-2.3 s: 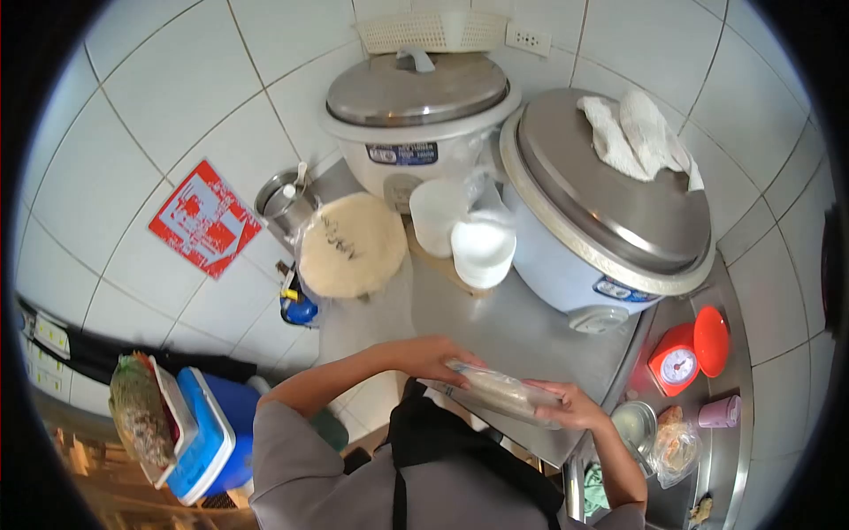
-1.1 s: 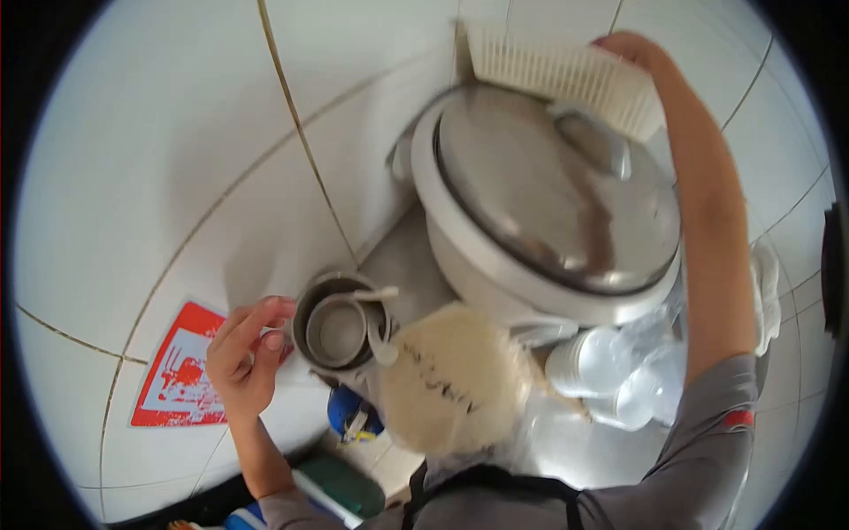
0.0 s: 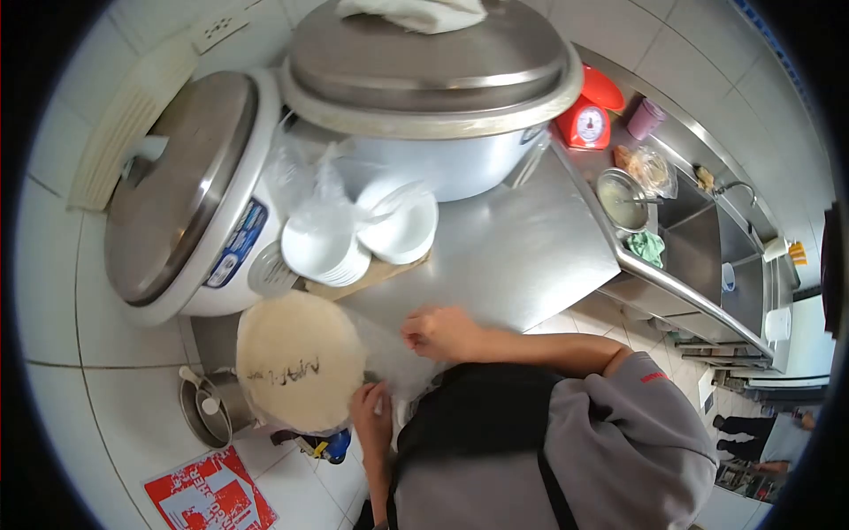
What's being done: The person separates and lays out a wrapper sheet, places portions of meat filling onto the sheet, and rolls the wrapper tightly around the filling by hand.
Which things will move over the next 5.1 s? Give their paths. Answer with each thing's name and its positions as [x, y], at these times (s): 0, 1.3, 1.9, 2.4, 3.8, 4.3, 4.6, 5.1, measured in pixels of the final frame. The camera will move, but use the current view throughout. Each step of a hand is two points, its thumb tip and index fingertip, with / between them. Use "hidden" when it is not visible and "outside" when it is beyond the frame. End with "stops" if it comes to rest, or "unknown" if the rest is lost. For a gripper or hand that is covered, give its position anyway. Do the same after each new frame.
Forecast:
plastic bag of round wrappers: [308, 363] [314, 376] [310, 367] [306, 370] [299, 369] [287, 393] [330, 383] [330, 383]
round wrapper sheet: hidden hidden hidden hidden [313, 410] [251, 425] [235, 419] [268, 423]
left hand: [387, 398]/[380, 385] [313, 377]/[308, 363] [298, 379]/[292, 364] [273, 361]/[268, 348] [251, 348]/[247, 339] [398, 403]/[387, 379] [279, 442]/[238, 456] [271, 454]/[247, 441]
right hand: [418, 347]/[416, 343] [399, 421]/[390, 423] [349, 383]/[350, 381] [314, 369]/[313, 366] [302, 386]/[286, 387] [160, 380]/[159, 365] [169, 387]/[166, 370] [277, 391]/[252, 390]

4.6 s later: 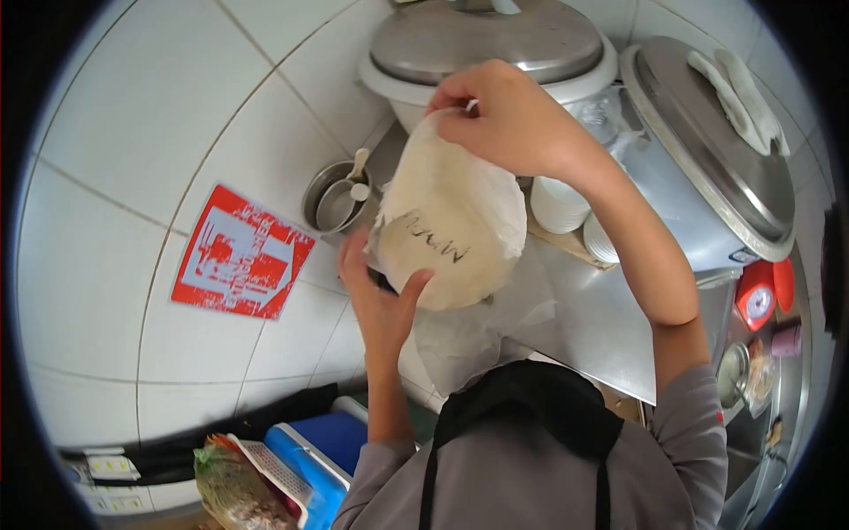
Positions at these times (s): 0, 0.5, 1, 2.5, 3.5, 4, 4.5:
round wrapper sheet: [454, 199] [431, 240] [443, 252] [658, 354] [739, 319] [678, 347] [691, 348]
left hand: [415, 262]/[372, 234] [378, 267]/[380, 238] [427, 306]/[423, 300] [643, 311]/[643, 299] [717, 311]/[721, 306] [633, 365]/[641, 364] [655, 354]/[664, 345]
right hand: [444, 121]/[439, 115] [488, 222]/[472, 202] [494, 263]/[488, 256] [706, 370]/[709, 365] [767, 361]/[771, 356] [694, 399]/[698, 393] [745, 418]/[753, 410]

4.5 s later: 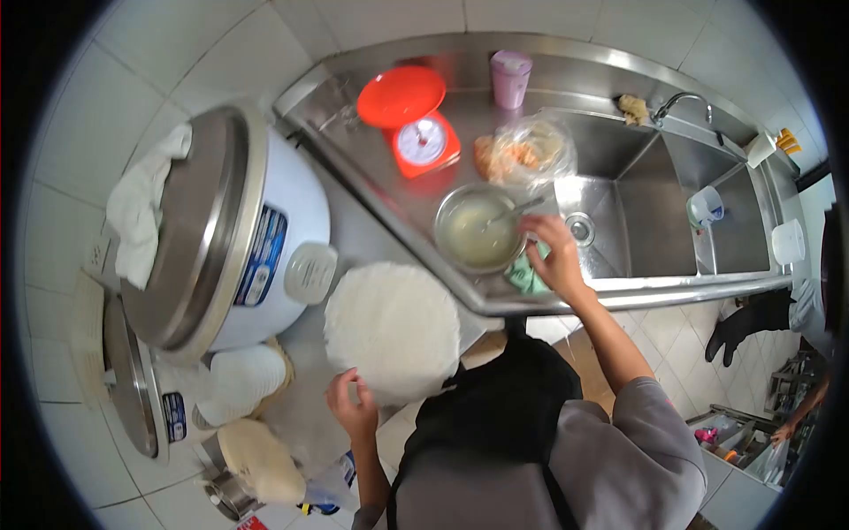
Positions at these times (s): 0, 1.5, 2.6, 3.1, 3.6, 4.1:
clear plastic bag of meat filling: [527, 152] [542, 138] [530, 143] [530, 137] [533, 142] [523, 138]
left hand: [360, 385]/[354, 372] [509, 137]/[500, 130] [498, 139]/[490, 150] [507, 153]/[498, 140] [505, 154]/[496, 139] [498, 153]/[505, 126]
right hand: [532, 243]/[523, 229] [541, 133]/[538, 124] [516, 155]/[517, 154] [502, 150]/[499, 144] [520, 159]/[515, 154] [501, 163]/[498, 154]

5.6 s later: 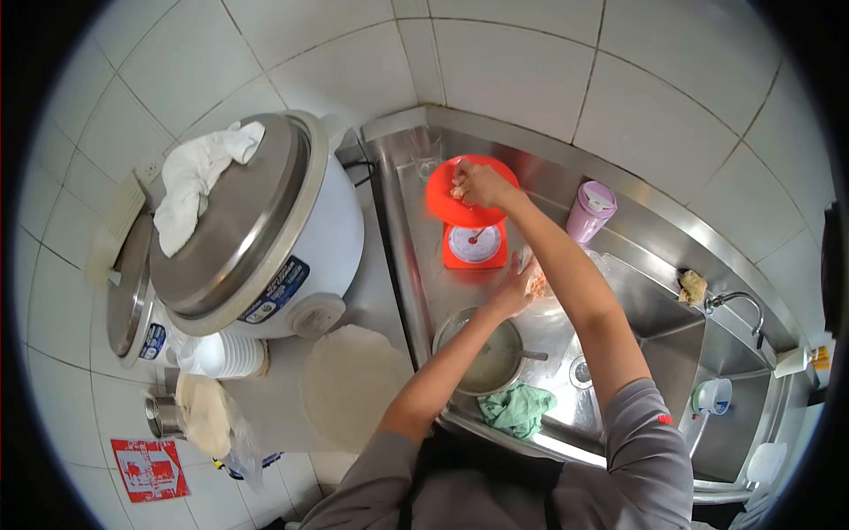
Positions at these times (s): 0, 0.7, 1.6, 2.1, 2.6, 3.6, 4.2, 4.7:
clear plastic bag of meat filling: [544, 278] [544, 299] [566, 282] [560, 284] [552, 292] stops
left hand: [528, 295]/[535, 250] [483, 363]/[489, 332] [428, 385]/[429, 359] [408, 387]/[407, 361] [388, 385]/[383, 358] [369, 396]/[364, 372] [368, 397]/[363, 371] [380, 397]/[376, 372]
right hand: [462, 197]/[460, 183] [475, 178]/[475, 172] [545, 287]/[545, 287] [561, 283]/[561, 283] [473, 175]/[472, 170] [478, 181]/[477, 176] [497, 163]/[494, 158] [567, 293]/[572, 291]

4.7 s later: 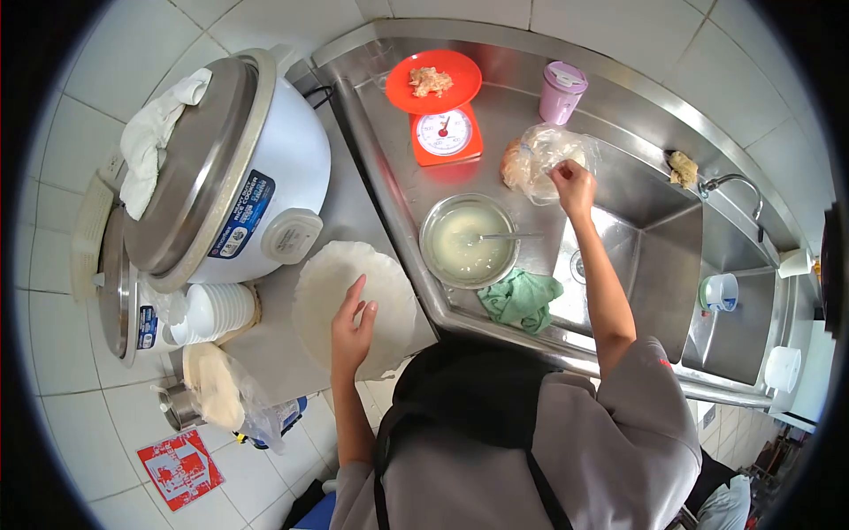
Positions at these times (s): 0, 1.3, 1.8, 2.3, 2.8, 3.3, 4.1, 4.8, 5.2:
portion of meat filling: [428, 82] [418, 78] [448, 73] [333, 336] [344, 335] [351, 335] [361, 328] stops
left hand: [372, 305]/[363, 280] [333, 374]/[321, 358] [323, 381]/[311, 365] [347, 355]/[322, 316] [357, 343]/[332, 314] [360, 344]/[347, 321] [366, 335]/[358, 313] [374, 336]/[361, 310] [356, 345]/[345, 320]
right hand: [551, 170]/[556, 168] [408, 88]/[414, 70] [446, 51]/[433, 62] [353, 346]/[325, 322] [365, 341]/[343, 323] [366, 336]/[353, 329] [375, 332]/[362, 315] [377, 332]/[363, 316] [379, 334]/[367, 309]

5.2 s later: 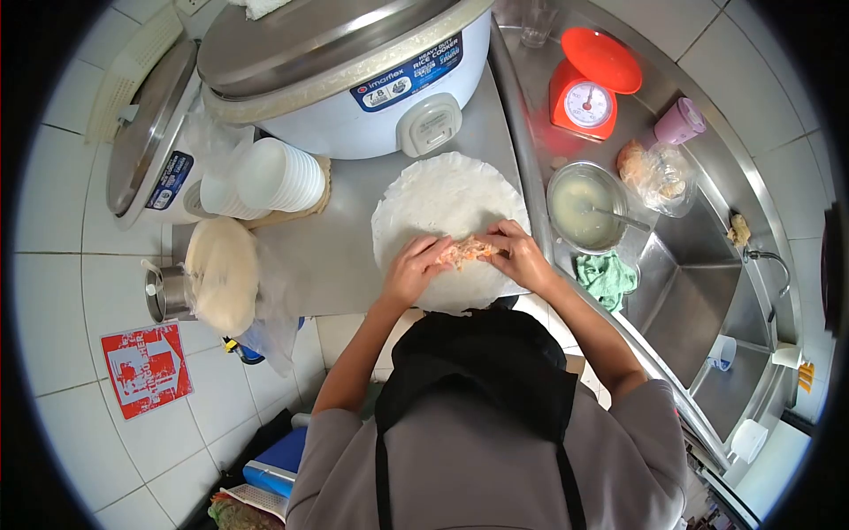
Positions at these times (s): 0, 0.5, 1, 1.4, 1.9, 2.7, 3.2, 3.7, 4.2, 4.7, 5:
portion of meat filling: hidden hidden hidden hidden hidden hidden [663, 177] [693, 146] [602, 52] [613, 60] [613, 60]
left hand: [449, 269]/[447, 238] [592, 194]/[593, 178] [625, 144]/[620, 142] [649, 141]/[651, 150] [650, 136]/[648, 123] [643, 175]/[664, 163] [651, 180]/[656, 163] [644, 175]/[648, 153] [640, 179]/[649, 154] [645, 183]/[655, 162] [644, 186]/[654, 164]
right hand: [483, 264]/[480, 234] [679, 187]/[676, 182] [646, 167]/[644, 170] [647, 157]/[637, 152] [659, 162]/[644, 155] [651, 190]/[663, 172] [660, 180]/[663, 175] [699, 141]/[685, 133] [591, 58]/[591, 41] [637, 45]/[634, 46] [670, 68]/[665, 68]

